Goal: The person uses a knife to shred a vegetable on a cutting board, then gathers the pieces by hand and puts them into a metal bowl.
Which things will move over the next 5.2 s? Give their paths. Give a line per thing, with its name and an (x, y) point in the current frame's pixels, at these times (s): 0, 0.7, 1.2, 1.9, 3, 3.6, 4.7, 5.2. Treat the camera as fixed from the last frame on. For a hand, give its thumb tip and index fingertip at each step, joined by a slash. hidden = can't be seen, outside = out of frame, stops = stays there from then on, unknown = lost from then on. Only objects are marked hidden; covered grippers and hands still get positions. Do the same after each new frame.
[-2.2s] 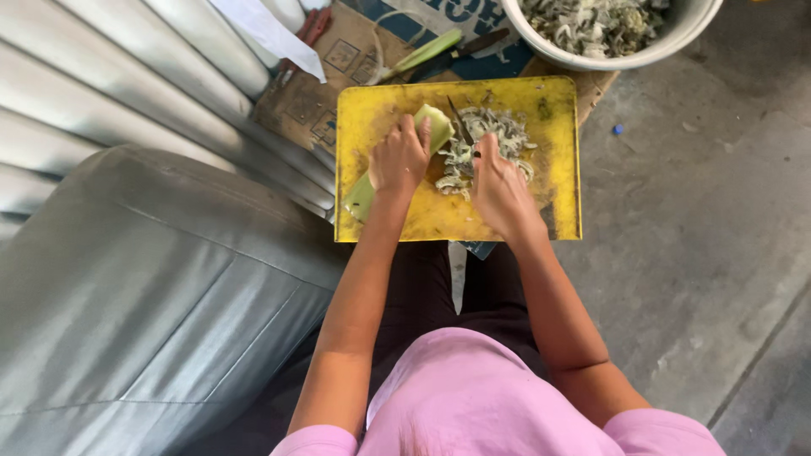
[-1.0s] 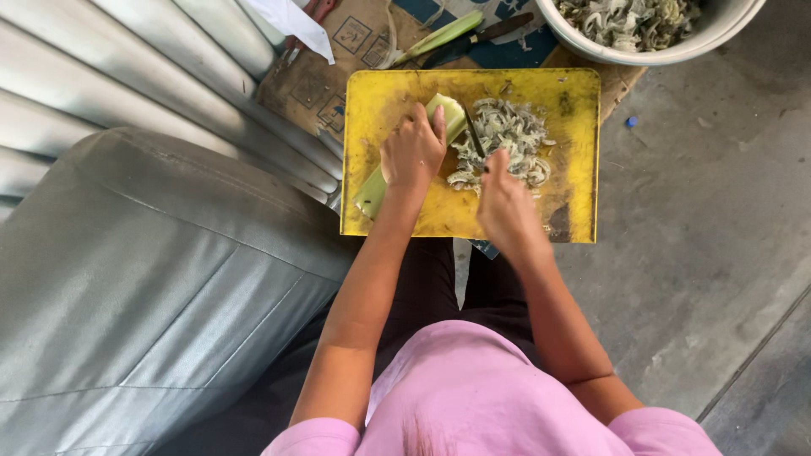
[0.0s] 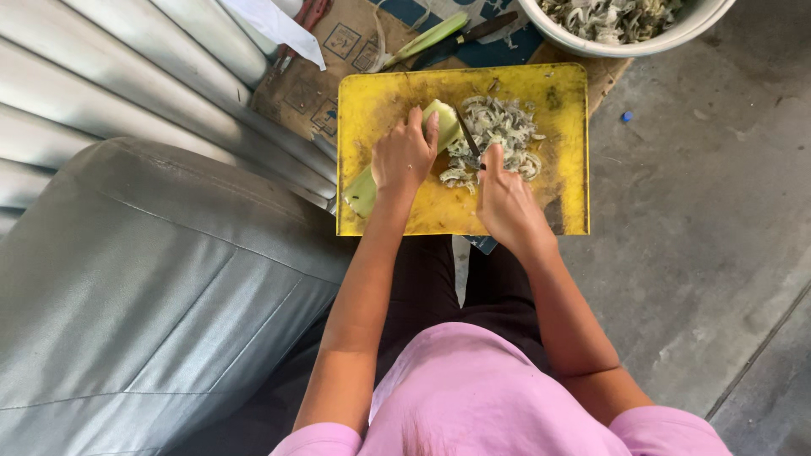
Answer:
dark-handled knife: (478, 155) (470, 142) (467, 141) (470, 154) (465, 151) stops
left hand: (433, 115)/(417, 117) (433, 123)/(419, 119) (438, 119)/(422, 124) (424, 115)/(406, 114) (439, 120)/(412, 113) (438, 113)/(399, 97) (429, 116)/(399, 110) (433, 115)/(404, 112)
right hand: (483, 174)/(489, 164) (479, 167)/(481, 143) (472, 175)/(475, 150) (478, 173)/(481, 162) (478, 184)/(474, 171) (476, 162)/(475, 157) (471, 163)/(476, 147) (468, 168)/(476, 158)

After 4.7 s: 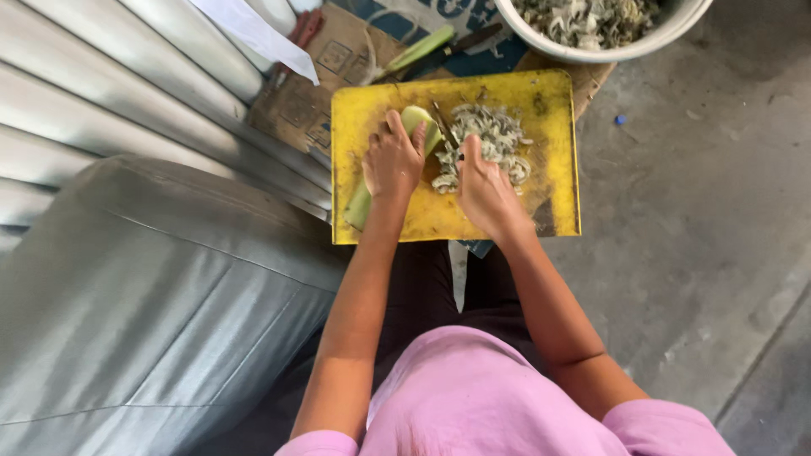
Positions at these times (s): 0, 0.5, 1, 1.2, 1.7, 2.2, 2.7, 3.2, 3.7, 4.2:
dark-handled knife: (456, 147) (455, 150) (444, 132) (454, 142) (455, 156) (465, 146) (452, 144) (444, 125) (451, 142) (465, 152)
right hand: (462, 168)/(468, 152) (460, 172)/(467, 163) (445, 158)/(444, 149) (468, 159)/(467, 156) (462, 180)/(468, 162) (479, 169)/(479, 151) (460, 171)/(459, 159) (455, 151)/(452, 122) (460, 177)/(461, 144) (476, 171)/(477, 152)

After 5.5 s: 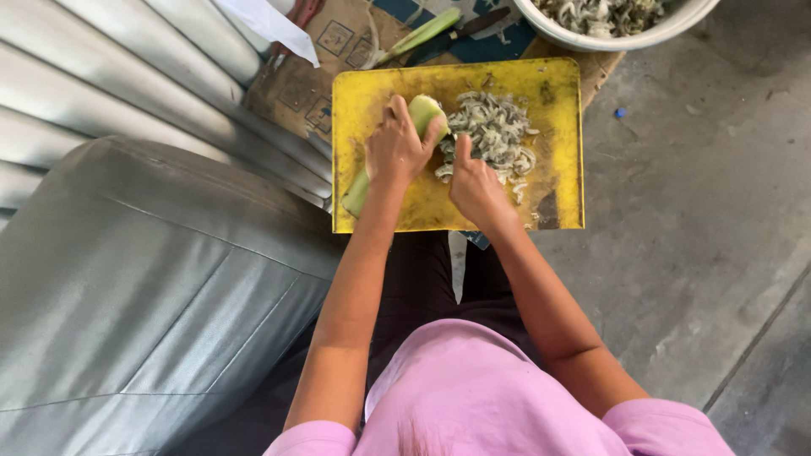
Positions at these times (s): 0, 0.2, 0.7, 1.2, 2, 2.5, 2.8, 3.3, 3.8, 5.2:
dark-handled knife: (454, 141) (462, 135) (451, 131) (464, 137) (478, 134) (457, 151) (448, 130) (465, 149) (449, 127) (501, 150)
left hand: (436, 118)/(398, 102) (433, 113)/(398, 103) (434, 114)/(405, 112) (430, 110)/(401, 102) (446, 135)/(405, 117) (415, 116)/(398, 117) (418, 116)/(404, 124) (412, 112)/(398, 113) (415, 119)/(402, 127) (438, 172)/(411, 112)
right hand: (459, 166)/(467, 139) (470, 153)/(474, 132) (455, 173)/(457, 147) (469, 160)/(477, 135) (482, 152)/(492, 123) (458, 186)/(461, 160) (446, 159)/(452, 141) (477, 174)/(478, 166) (449, 164)/(455, 142) (502, 163)/(510, 140)

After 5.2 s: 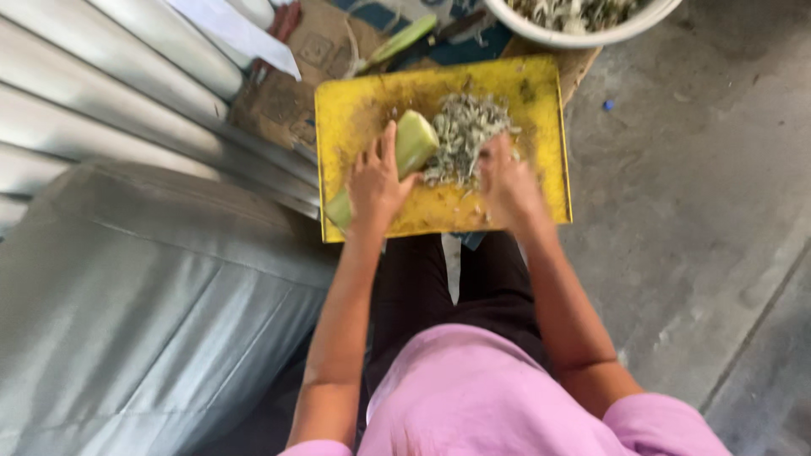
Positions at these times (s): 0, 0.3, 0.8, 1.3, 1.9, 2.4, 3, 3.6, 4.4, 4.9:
pale green vegetable stalk: (381, 171) (367, 162) (364, 158) (365, 161) (374, 169) (367, 175) (370, 182) (365, 171) stops
dark-handled knife: (482, 152) (472, 144) (435, 159) (424, 133) (445, 166) (461, 182) (471, 180) (476, 174) (436, 170) (421, 135)
left hand: (423, 177)/(391, 119) (402, 159)/(371, 117) (383, 130)/(373, 127) (382, 134)/(374, 129) (388, 136)/(381, 140) (377, 141)/(372, 150) (426, 155)/(399, 149) (393, 128)/(384, 135) (394, 130)/(383, 144) (399, 132)/(384, 143)
right hand: (483, 164)/(490, 141) (477, 164)/(483, 147) (442, 189)/(443, 175) (434, 171)/(430, 148) (453, 195)/(457, 165) (462, 196)/(468, 179) (475, 195)/(483, 181) (484, 196)/(490, 179) (441, 197)/(443, 182) (428, 169)/(423, 150)

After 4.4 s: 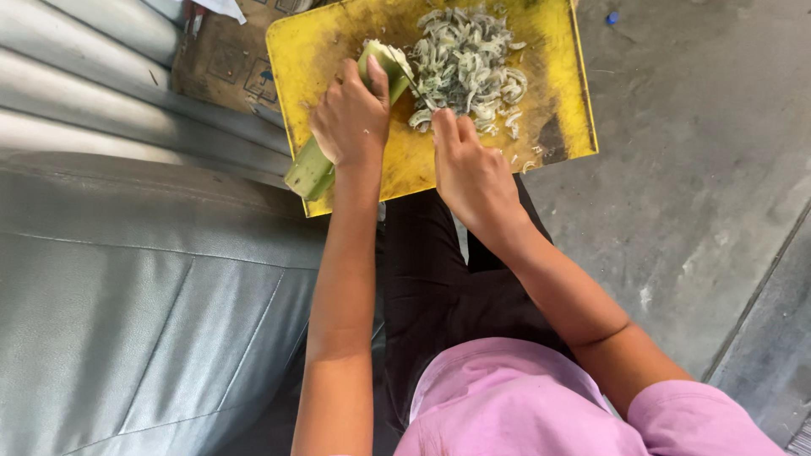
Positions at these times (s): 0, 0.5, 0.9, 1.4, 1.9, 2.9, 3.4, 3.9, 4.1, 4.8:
pale green vegetable stalk: (350, 120) (347, 122) (344, 118) (347, 118) (342, 123) (348, 131) (325, 168) outside (299, 45) (324, 92)
dark-handled knife: (427, 104) (404, 59) (426, 103) (434, 108) (408, 92) (438, 85) (429, 117) outside outside outside
left hand: (368, 61)/(358, 85) (374, 61)/(358, 81) (361, 51)/(351, 73) (364, 56)/(358, 87) (375, 62)/(359, 83) (398, 86)/(363, 69) (385, 152)/(337, 76) outside (340, 32)/outside (466, 49)/(417, 4)
right hand: (438, 139)/(439, 118) (418, 106)/(408, 82) (444, 150)/(436, 123) (451, 139)/(452, 136) (409, 127)/(407, 105) (456, 118)/(459, 66) (443, 122)/(444, 82) outside outside outside

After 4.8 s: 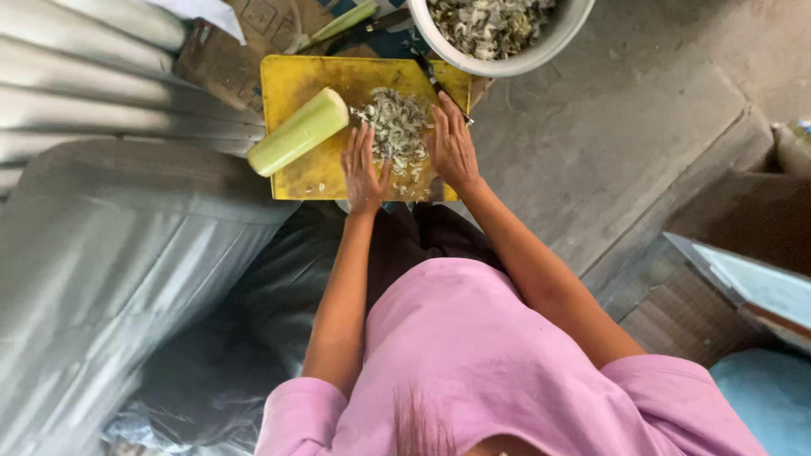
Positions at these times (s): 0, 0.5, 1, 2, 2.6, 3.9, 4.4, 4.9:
pile of vegetable shreds: (395, 130) (403, 115) (395, 122) (385, 115) (395, 101) outside outside outside
left hand: (390, 157)/(367, 128) (400, 132)/(374, 104) (378, 129)/(370, 97) (370, 106)/(376, 87) (348, 85)/(382, 69) outside (472, 14)/outside outside
right hand: (426, 138)/(431, 106) (407, 167)/(420, 120) (380, 169)/(393, 129) (388, 105)/(382, 90) (424, 76)/(397, 63) outside (512, 51)/(487, 21) outside

